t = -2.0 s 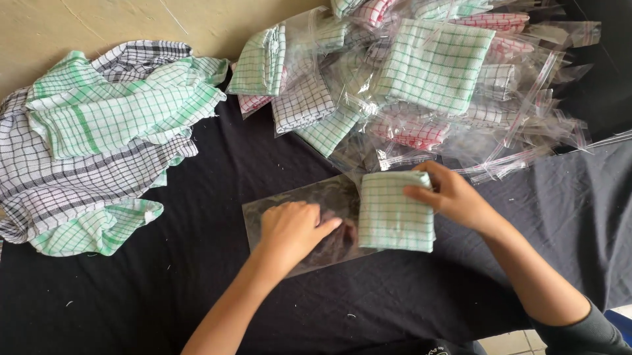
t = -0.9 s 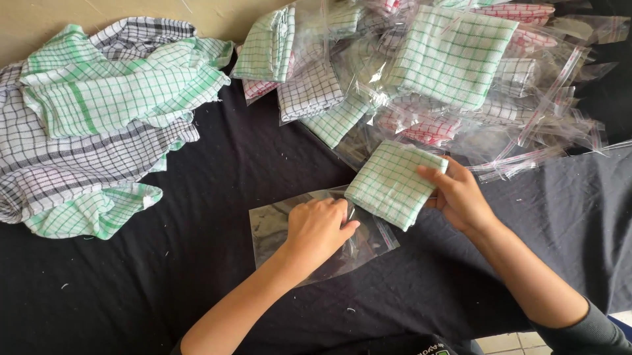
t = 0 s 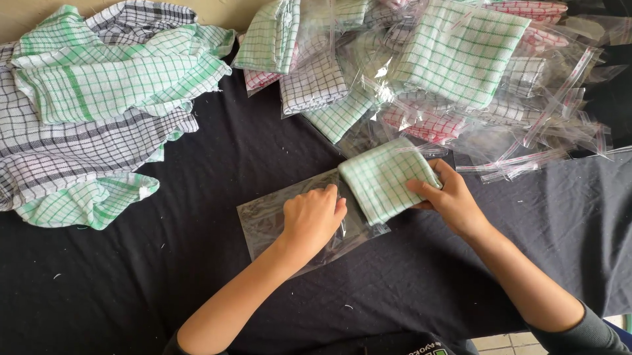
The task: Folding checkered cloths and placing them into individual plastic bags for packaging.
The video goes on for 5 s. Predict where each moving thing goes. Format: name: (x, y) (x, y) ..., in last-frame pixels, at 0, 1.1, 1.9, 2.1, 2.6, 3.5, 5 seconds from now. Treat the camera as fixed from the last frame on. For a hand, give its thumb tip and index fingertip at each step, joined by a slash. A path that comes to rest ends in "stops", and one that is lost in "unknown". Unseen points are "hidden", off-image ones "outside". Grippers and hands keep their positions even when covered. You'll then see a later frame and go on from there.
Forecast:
folded green checkered cloth: (389, 180) (365, 203) (365, 197) (366, 193) (365, 203) (386, 241) (391, 215)
clear plastic bag: (311, 223) (308, 257) (293, 236) (293, 238) (294, 236) (308, 199) (344, 170)
left hand: (343, 205)/(328, 208) (321, 204)/(308, 190) (322, 183)/(317, 175) (323, 196)/(319, 168) (328, 198)/(333, 176) (347, 187)/(350, 167) (324, 194)/(307, 169)
right hand: (408, 183)/(414, 172) (380, 217)/(391, 204) (379, 216)/(394, 206) (386, 215)/(402, 203) (378, 219)/(387, 202) (381, 219)/(382, 212) (406, 190)/(406, 182)

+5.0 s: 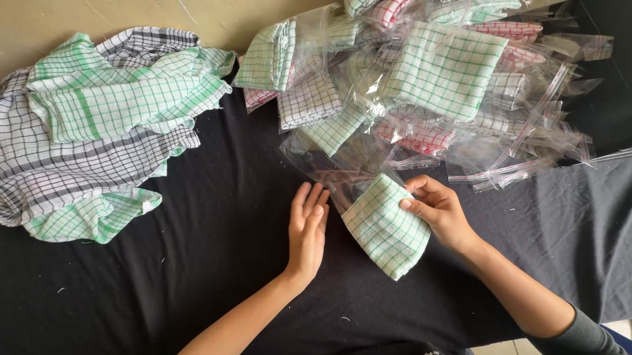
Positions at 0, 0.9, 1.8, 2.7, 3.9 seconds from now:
folded green checkered cloth: (387, 226) (381, 222) (359, 201) (371, 201) (363, 208)
clear plastic bag: (341, 182) (332, 173) (305, 168) (317, 176) (330, 180)
left hand: (321, 206)/(305, 182) (361, 227)/(356, 207) (332, 215)/(330, 188) (359, 236)/(367, 225) (347, 228)/(355, 199)
right hand: (401, 201)/(402, 193) (386, 197)/(385, 200) (380, 223)/(376, 202) (392, 220)/(392, 195) (384, 241)/(376, 213)

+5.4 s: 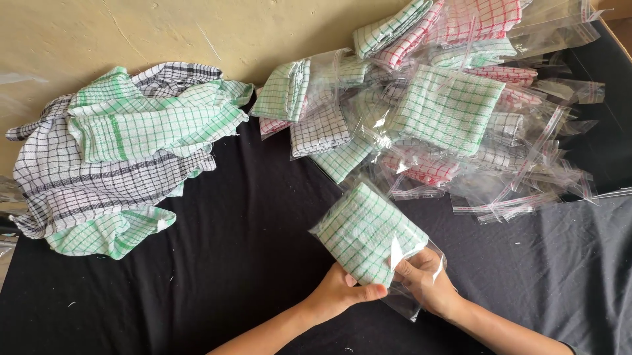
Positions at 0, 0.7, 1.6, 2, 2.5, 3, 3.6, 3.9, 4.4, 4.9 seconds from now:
folded green checkered cloth: (369, 235) (365, 250) (381, 230) (360, 287) (355, 253) (363, 257) (394, 212) (408, 69) (360, 64) (360, 64)
clear plastic bag: (378, 248) (387, 257) (395, 219) (359, 264) (347, 234) (355, 238) (395, 202) (423, 59) (357, 57) (357, 57)
left hand: (384, 288)/(388, 262) (344, 243)/(350, 232) (318, 234)/(351, 217) (335, 253)/(341, 222) (363, 256)/(354, 214) (374, 263)/(353, 216) (389, 286)/(368, 243) (385, 286)/(367, 240) (382, 288)/(367, 239) (297, 193)/(272, 169)
right hand: (393, 261)/(392, 266) (384, 254)/(393, 267) (443, 219)/(420, 212) (392, 249)/(381, 227) (374, 255)/(366, 223) (393, 226)/(392, 216) (430, 191)/(431, 187) (459, 60)/(466, 59) (395, 193)/(395, 168) (375, 258)/(364, 236)

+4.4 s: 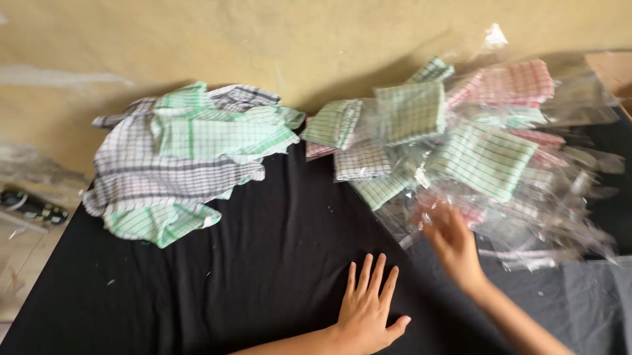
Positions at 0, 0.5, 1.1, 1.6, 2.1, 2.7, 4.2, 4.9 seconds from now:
black and white checkered cloth: (163, 177) (163, 177) (166, 180) (195, 181) (304, 256) (356, 279) (377, 274) (367, 259)
loose green striped checkered cloth: (222, 128) (222, 128) (222, 128) (222, 128) (332, 212) (344, 209) (204, 191) (204, 191)
left hand: (408, 319)/(396, 268) (333, 215)/(313, 190) (275, 194)/(275, 177) (318, 207)/(316, 190) (418, 327)/(429, 319) (363, 255)/(372, 231) (317, 239)/(317, 222) (303, 200)/(305, 182)
right hand: (428, 228)/(429, 205) (401, 289)/(392, 265) (399, 293)/(389, 268) (399, 295)/(389, 269) (406, 294)/(396, 285) (423, 286)/(422, 302) (458, 266)/(440, 245) (470, 244)/(473, 224)

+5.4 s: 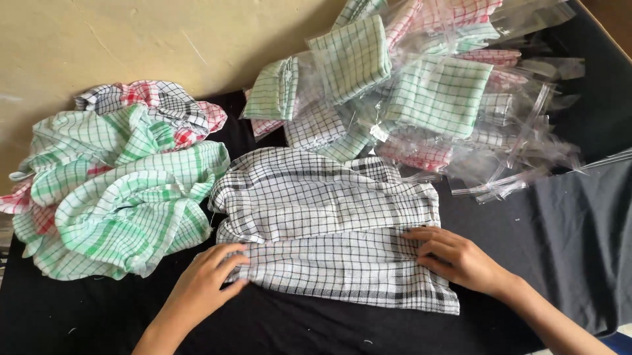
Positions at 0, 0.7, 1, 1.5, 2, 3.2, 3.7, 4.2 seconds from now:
black and white checkered cloth: (334, 235) (349, 286) (352, 281) (354, 281) (354, 280) (353, 280) (356, 255) (353, 258)
left hand: (243, 286)/(249, 264) (243, 247)/(232, 231) (249, 228)/(241, 230) (280, 242)/(275, 220) (305, 291)/(287, 237) unknown
right hand: (419, 266)/(420, 262) (465, 227)/(460, 210) (447, 209)/(449, 203) (429, 232)/(426, 203) (423, 232)/(426, 189) (387, 255)/(377, 214) (389, 248)/(376, 217) (398, 244)/(385, 221)

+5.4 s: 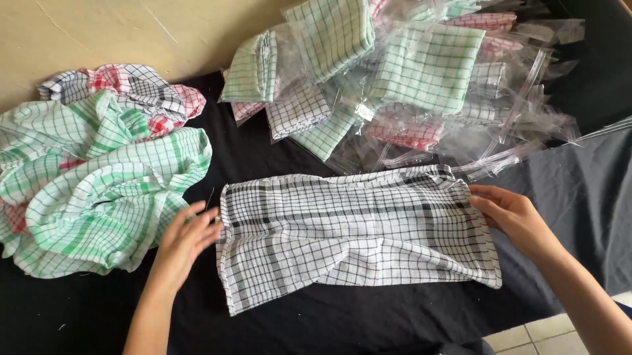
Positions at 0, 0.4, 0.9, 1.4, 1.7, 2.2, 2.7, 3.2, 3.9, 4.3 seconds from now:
black and white checkered cloth: (355, 232) (353, 233) (353, 257) (354, 264) (354, 260) (353, 247) (349, 251) (351, 246) (355, 259) (356, 266)
left hand: (206, 216)/(207, 201) (236, 256)/(229, 277) (228, 324)/(239, 297) (222, 251)/(221, 240) (222, 232)/(227, 207) (223, 213)/(231, 192) (366, 289)/(353, 233) (277, 210)/(261, 179) (241, 247)/(244, 237) (231, 300)/(235, 292)
right hand: (474, 199)/(466, 190) (466, 222)/(464, 207) (473, 233)/(471, 211) (452, 226)/(449, 201) (455, 187)/(452, 174) (449, 170)/(445, 160) (362, 266)/(351, 224) (412, 179)/(408, 161) (481, 206)/(474, 195) (490, 269)/(475, 257)

